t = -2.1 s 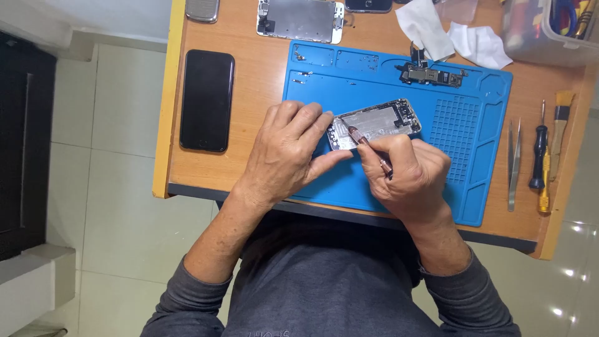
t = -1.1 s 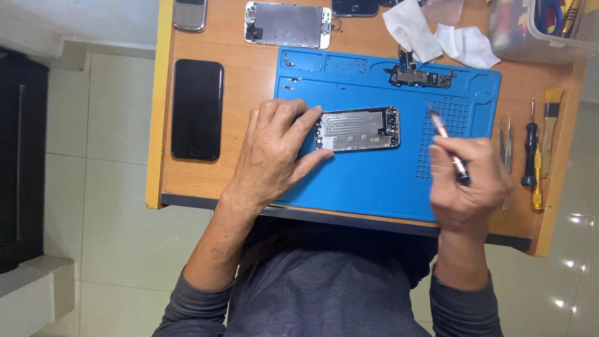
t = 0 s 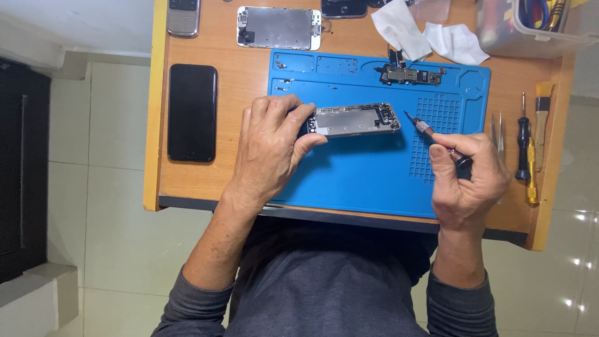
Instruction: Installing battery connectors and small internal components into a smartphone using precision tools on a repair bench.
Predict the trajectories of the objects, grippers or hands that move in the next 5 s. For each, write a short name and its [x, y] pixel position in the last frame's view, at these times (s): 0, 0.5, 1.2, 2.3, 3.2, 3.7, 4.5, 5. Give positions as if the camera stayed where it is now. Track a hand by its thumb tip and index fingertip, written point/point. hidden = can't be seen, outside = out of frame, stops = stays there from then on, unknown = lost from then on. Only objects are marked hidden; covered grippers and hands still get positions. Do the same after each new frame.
copper precision screwdriver: [436, 139] [432, 138] [436, 140] [330, 137] [350, 142] [348, 138] [346, 138] [351, 139]
left hand: [324, 142]/[311, 107] [323, 140]/[310, 106] [332, 152]/[314, 107] stops
right hand: [437, 145]/[441, 136] [431, 147]/[435, 137] [436, 148]/[442, 134] [346, 151]/[348, 139] [358, 146]/[366, 137] [357, 144]/[362, 136] [356, 145]/[362, 137] [356, 143]/[366, 140]

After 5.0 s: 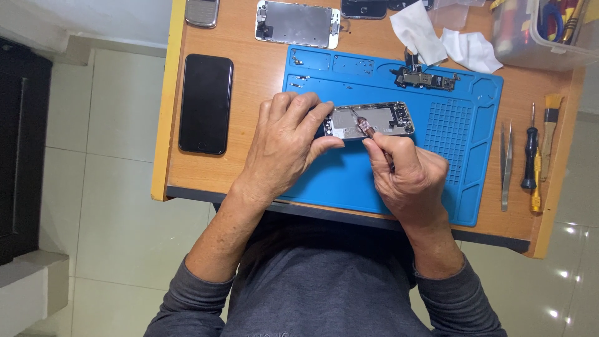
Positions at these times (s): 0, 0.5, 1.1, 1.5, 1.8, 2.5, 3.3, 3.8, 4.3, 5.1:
open silver phone housing: [369, 121] [362, 126] [363, 126] [363, 125] [362, 126] [357, 135] [381, 107] [377, 106] [358, 129] [355, 125]
copper precision screwdriver: [373, 135] [479, 137] [472, 141] [480, 124] stops
left hand: [345, 146]/[329, 107] [339, 145]/[326, 98] [340, 146]/[329, 97] [339, 143]/[330, 98] [336, 143]/[329, 101] [332, 137]/[320, 127] [337, 135]/[330, 123] [373, 139]/[375, 133] [322, 126]/[337, 129] [338, 165]/[316, 106]
right hand: [368, 142]/[378, 139] [476, 144]/[480, 132] [462, 144]/[462, 136] [425, 141]/[417, 136] [383, 115]/[385, 100] [378, 128]/[380, 128] [414, 110]/[417, 108] [405, 123]/[417, 115] [403, 129]/[411, 95] [397, 137]/[398, 137]

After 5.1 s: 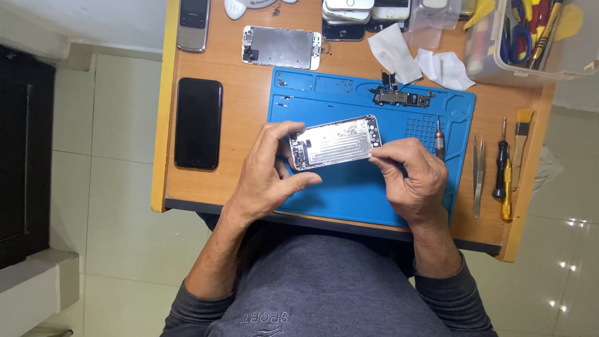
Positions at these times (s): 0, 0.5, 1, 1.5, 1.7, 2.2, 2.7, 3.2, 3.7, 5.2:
open silver phone housing: [335, 142] [335, 146] [336, 148] [337, 147] [336, 152] [336, 155] [335, 155] [336, 154] [336, 147] [334, 154]
left hand: [319, 179]/[299, 125] [312, 168]/[298, 122] [308, 165]/[299, 123] [308, 163]/[301, 122] [308, 168]/[300, 132] [308, 172]/[293, 145] [309, 171]/[293, 147] [310, 171]/[293, 145] [309, 168]/[295, 143] [319, 172]/[305, 138]
right hand: [374, 153]/[374, 153] [375, 157]/[375, 154] [375, 159]/[376, 157] [373, 160]/[375, 159] [375, 161]/[376, 159] [373, 163]/[374, 161] [374, 163]/[375, 162] [374, 163]/[375, 162] [373, 159]/[374, 160] [358, 168]/[359, 171]

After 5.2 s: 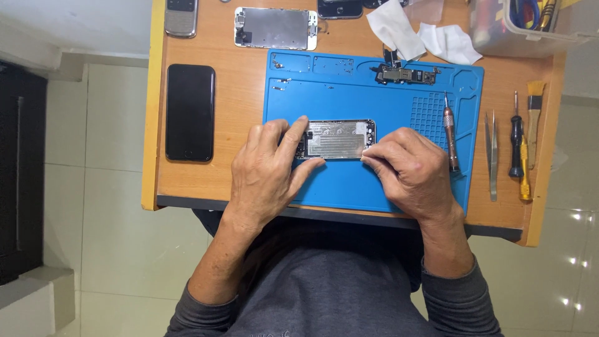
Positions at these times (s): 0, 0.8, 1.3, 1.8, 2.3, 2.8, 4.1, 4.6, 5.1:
steel tweezers: [492, 156] [492, 152] [512, 138] [397, 73] [376, 78] [375, 74] [380, 90] [375, 95] [372, 95]
left hand: [321, 158]/[304, 121] [324, 156]/[309, 119] [319, 141]/[306, 110] [283, 77]/[299, 85] [283, 72]/[293, 85] [288, 86]/[297, 82] [317, 92]/[314, 106] [314, 96]/[313, 107] [314, 99]/[316, 109]
right hand: [363, 152]/[365, 155] [491, 177]/[507, 178] [535, 171]/[541, 170] [380, 68]/[386, 72] [353, 81]/[355, 74] [352, 74]/[353, 72] [350, 92]/[352, 86] [346, 96]/[347, 91] [347, 94]/[348, 92]

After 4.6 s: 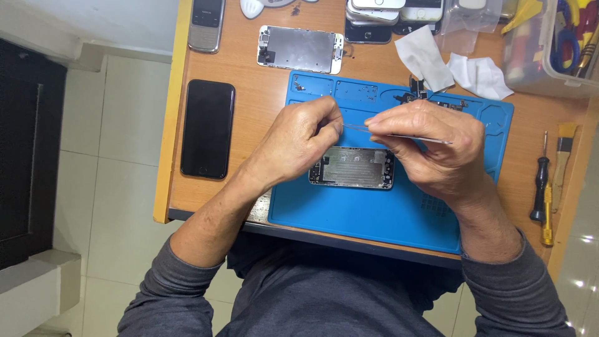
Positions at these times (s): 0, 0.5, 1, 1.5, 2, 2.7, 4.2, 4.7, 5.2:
steel tweezers: [401, 135] [398, 134] [417, 135] [398, 143] [395, 143] [407, 141] [399, 146] stops
left hand: [335, 124]/[333, 135] [335, 127]/[336, 137] [324, 127]/[327, 128] [334, 142]/[336, 142] [336, 146]/[341, 143] [344, 143]/[345, 144] [342, 143]/[344, 145] [342, 144]/[345, 145] [331, 147]/[335, 143]
right hand: [370, 133]/[372, 128] [371, 130]/[373, 129] [382, 137]/[387, 135] [373, 144]/[377, 142] [373, 144]/[375, 144] [377, 141]/[383, 140] [372, 147]/[379, 148] [371, 148]/[379, 149] [376, 145]/[382, 148]

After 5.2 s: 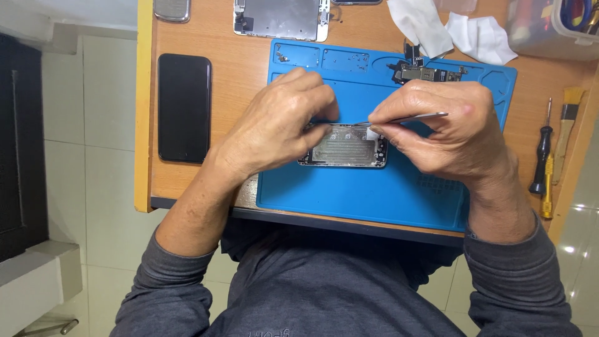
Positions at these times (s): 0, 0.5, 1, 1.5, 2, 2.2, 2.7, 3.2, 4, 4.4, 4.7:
copper precision screwdriver: hidden hidden [478, 157] [478, 157] [478, 157] [478, 157] [478, 157] [496, 161] [389, 88] [379, 94] [375, 93]
steel tweezers: [397, 120] [415, 118] [456, 190] [456, 199] [500, 190] [523, 174] [505, 167] [515, 145] stops
left hand: [320, 126]/[325, 121] [319, 122]/[318, 120] [332, 128]/[336, 121] [334, 125]/[337, 123] [314, 88]/[312, 90] [290, 69]/[292, 73] [300, 78]/[301, 77] [303, 81]/[305, 81] [306, 71]/[307, 78] [311, 76]/[311, 83] [313, 78]/[313, 85]
right hand: [369, 121]/[375, 124] [377, 115]/[385, 114] [427, 161]/[437, 155] [428, 176]/[435, 172] [481, 170]/[486, 165] [514, 164]/[513, 150] [518, 167]/[508, 153] [495, 158]/[505, 160] [414, 79]/[410, 78] [401, 83]/[398, 81] [396, 82]/[392, 82]

